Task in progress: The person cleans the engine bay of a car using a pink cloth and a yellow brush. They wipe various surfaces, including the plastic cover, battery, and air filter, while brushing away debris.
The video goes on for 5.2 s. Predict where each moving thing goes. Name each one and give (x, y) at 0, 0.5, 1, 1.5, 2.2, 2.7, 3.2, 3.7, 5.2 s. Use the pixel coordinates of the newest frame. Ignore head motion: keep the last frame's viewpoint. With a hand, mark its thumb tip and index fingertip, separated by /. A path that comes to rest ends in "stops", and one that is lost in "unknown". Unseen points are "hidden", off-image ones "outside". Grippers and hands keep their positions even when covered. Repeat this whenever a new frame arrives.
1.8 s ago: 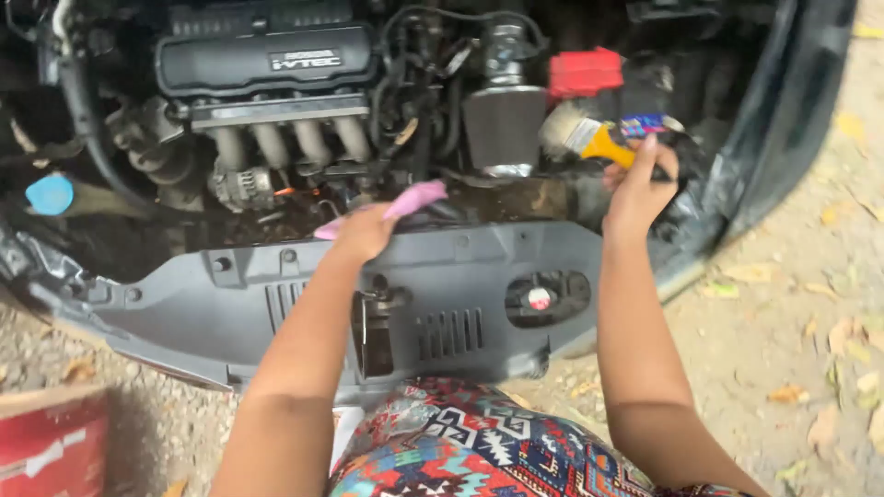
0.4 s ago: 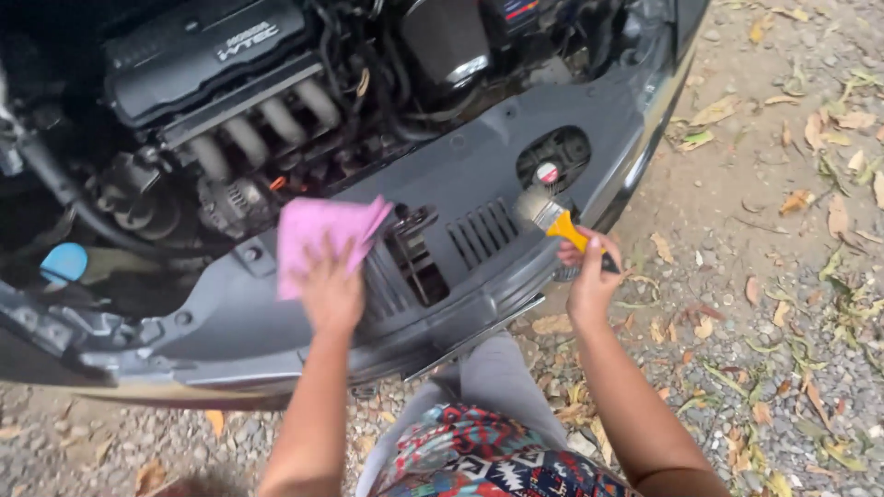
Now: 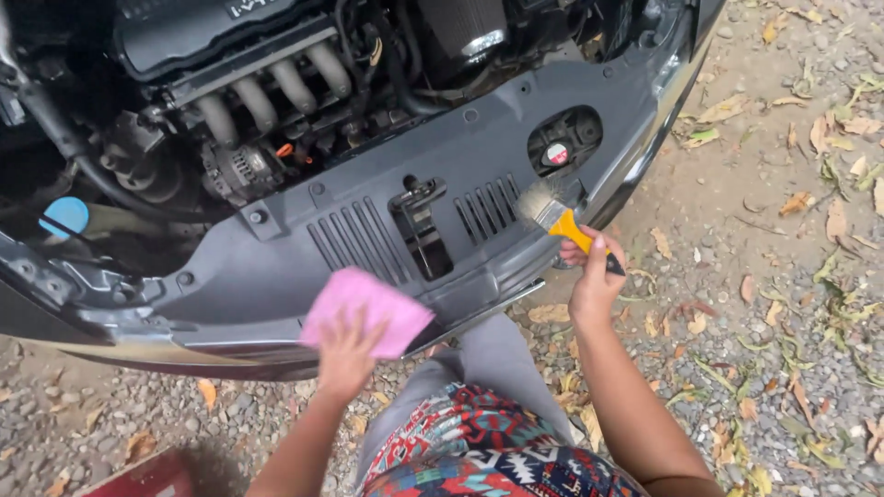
pink cloth: (365, 312) (436, 282) (496, 188) (458, 141) (446, 121) (539, 89) (448, 99) (470, 251) (592, 139)
yellow-handled brush: (566, 226) (596, 210) (688, 146) (731, 95) (710, 55) (689, 58) (705, 54) (760, 59) (789, 69)
left hand: (375, 350)/(389, 319) (455, 320)/(462, 281) (525, 208)/(522, 170) (503, 142)/(463, 122) (479, 143)/(474, 107) (567, 121)/(574, 85) (479, 122)/(460, 87) (501, 263)/(481, 235) (591, 194)/(578, 164)
right hand: (604, 237)/(585, 228) (635, 219)/(614, 211) (729, 142)/(704, 141) (772, 91)/(749, 88) (747, 50)/(731, 47) (731, 61)/(712, 58) (745, 56)/(722, 59) (808, 54)/(781, 57) (841, 63)/(807, 63)

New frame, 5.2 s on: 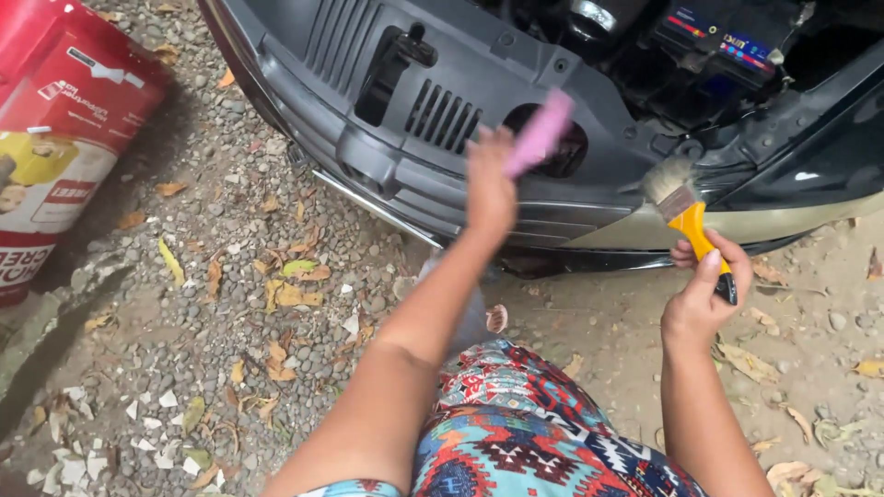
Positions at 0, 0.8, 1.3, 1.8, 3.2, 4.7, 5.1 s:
pink cloth: (539, 133) (482, 62) (508, 27) (488, 0) (523, 46) (520, 49) (519, 53)
yellow-handled brush: (689, 222) (693, 123) (642, 90) outside outside outside outside
left hand: (493, 170)/(510, 137) (471, 103)/(487, 69) (520, 54)/(512, 34) (505, 27)/(490, 22) (524, 97)/(546, 61) (520, 101)/(536, 57) (520, 103)/(536, 60)
right hand: (719, 254)/(710, 238) (715, 152)/(711, 142) (665, 98)/(662, 96) (671, 15)/(680, 17) (729, 8)/outside outside outside

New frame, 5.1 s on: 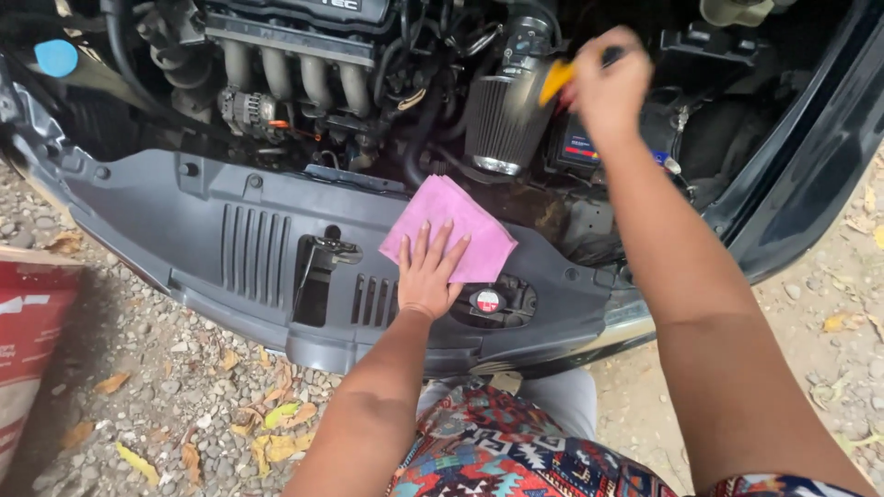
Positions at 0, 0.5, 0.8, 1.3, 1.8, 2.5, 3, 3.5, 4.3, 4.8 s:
pink cloth: (447, 231) (446, 230) (446, 230) (447, 231) (446, 229) (447, 230) (421, 185) (382, 184) stops
yellow-handled brush: (557, 80) (538, 110) (541, 59) (468, 46) (406, 110) (470, 120) (539, 152) (572, 136) (570, 167) (572, 175)
left hand: (464, 275)/(467, 236) (462, 275)/(466, 235) (462, 276)/(466, 235) (465, 275)/(467, 236) (463, 274)/(466, 235) (466, 274)/(467, 236) (446, 216)/(439, 193) (409, 207)/(392, 192) (413, 209)/(397, 193) (414, 209)/(401, 194)
right hand: (592, 41)/(585, 54) (559, 90)/(554, 88) (573, 24)/(572, 27) (450, 76)/(457, 70) (414, 127)/(415, 124) (462, 102)/(465, 95) (553, 155)/(549, 152) (591, 127)/(586, 132) (591, 157)/(590, 156) (593, 163)/(588, 170)

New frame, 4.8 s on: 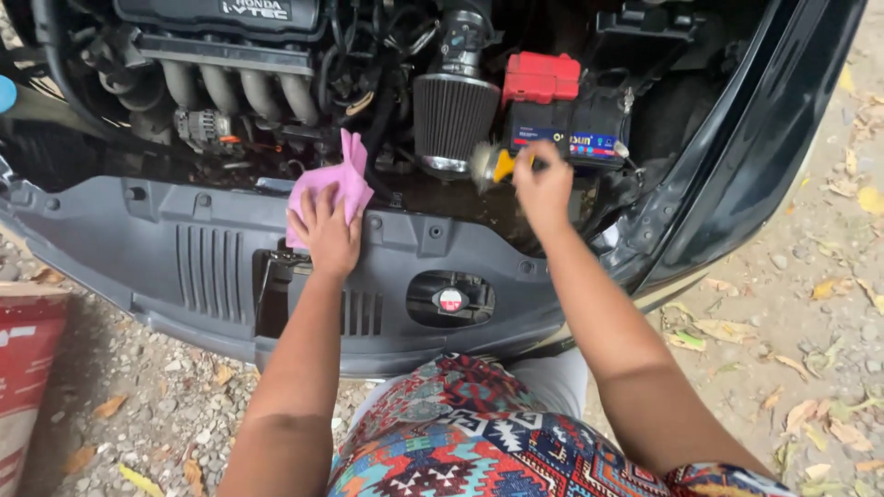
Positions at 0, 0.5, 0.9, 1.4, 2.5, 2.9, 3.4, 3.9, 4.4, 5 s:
pink cloth: (330, 191) (332, 192) (331, 191) (402, 113) (464, 170) (447, 171) (335, 124) (285, 166) (293, 222) (366, 211)
yellow-handled brush: (506, 166) (470, 197) (438, 150) (531, 191) (533, 223) (526, 195) (472, 153) (483, 169) (513, 182) (478, 118)
left hand: (360, 213)/(348, 199) (362, 214)/(350, 199) (363, 215)/(351, 198) (428, 141)/(415, 144) (434, 154)/(465, 151) (414, 165)/(441, 156) (326, 110)/(332, 120) (277, 161)/(295, 155) (273, 210)/(304, 202) (340, 191)/(376, 194)
right hand: (524, 152)/(520, 160) (481, 183)/(480, 182) (443, 155)/(444, 150) (550, 189)/(545, 188) (554, 220)/(549, 221) (549, 199)/(547, 197) (471, 180)/(475, 169) (498, 156)/(502, 161) (531, 186)/(530, 181) (493, 141)/(490, 116)

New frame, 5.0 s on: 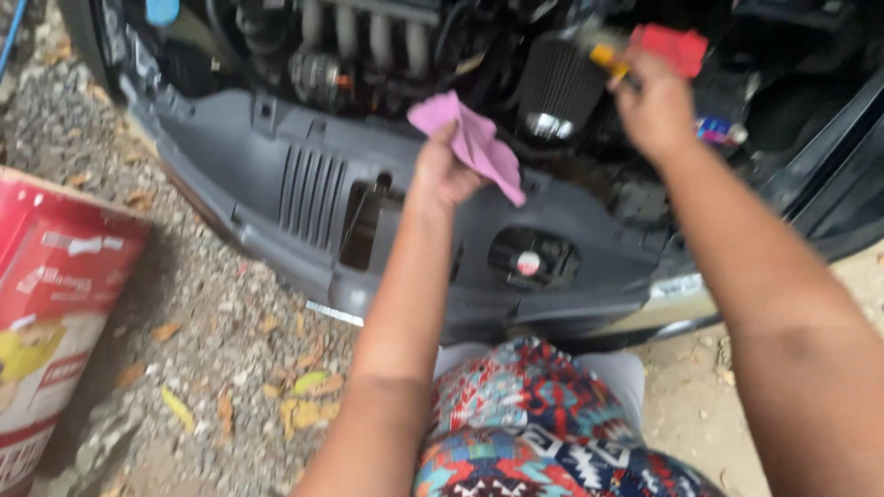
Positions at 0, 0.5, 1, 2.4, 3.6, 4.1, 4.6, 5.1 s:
pink cloth: (470, 142) (530, 144) (517, 144) (440, 113) outside outside outside outside
yellow-handled brush: (605, 58) (590, 66) (578, 99) (609, 24) (602, 68) (636, 53) (682, 46) (701, 59)
left hand: (451, 117)/(482, 127) (526, 120)/(540, 135) (509, 125)/(524, 129) (443, 137)/(447, 117) outside outside outside outside
right hand: (615, 83)/(619, 56) (591, 95)/(594, 76) (592, 120)/(590, 107) (616, 51)/(616, 37) (608, 104)/(609, 84) (646, 83)/(643, 75) (692, 76)/(695, 66) (712, 86)/(712, 79)

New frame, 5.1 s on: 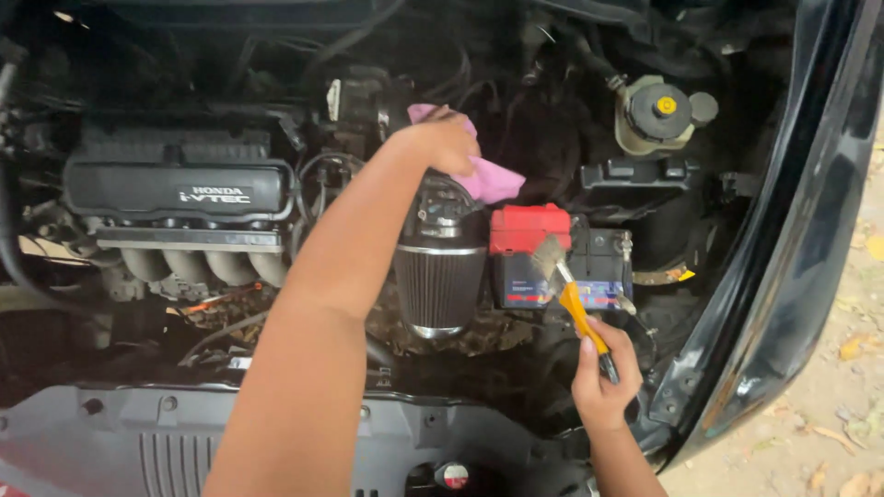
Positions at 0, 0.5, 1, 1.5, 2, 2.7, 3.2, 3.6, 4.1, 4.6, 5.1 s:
pink cloth: (470, 163) (473, 147) (400, 80) (311, 106) (261, 148) (259, 175) (252, 148) (227, 161) (255, 195) stops
yellow-handled brush: (573, 302) (578, 303) (583, 304) (531, 162) (371, 85) (372, 48) (351, 98) (406, 93) (443, 139) (381, 126) (300, 129)
left hand: (464, 167)/(470, 166) (467, 154)/(474, 148) (391, 94)/(403, 73) (302, 110)/(290, 109) (308, 186)/(266, 136) (302, 198)/(288, 165) (281, 177)/(271, 148) (270, 179)/(249, 159) (302, 228)/(279, 193) (305, 227)/(279, 191) (306, 223)/(276, 186)
right hand: (592, 341)/(590, 325) (597, 342)/(596, 326) (605, 345)/(603, 328) (552, 191)/(553, 173) (391, 46)/(388, 63) (369, 51)/(380, 63) (360, 93)/(364, 96) (418, 92)/(414, 90) (472, 114)/(462, 121) (422, 128)/(418, 131) (290, 120)/(299, 118)

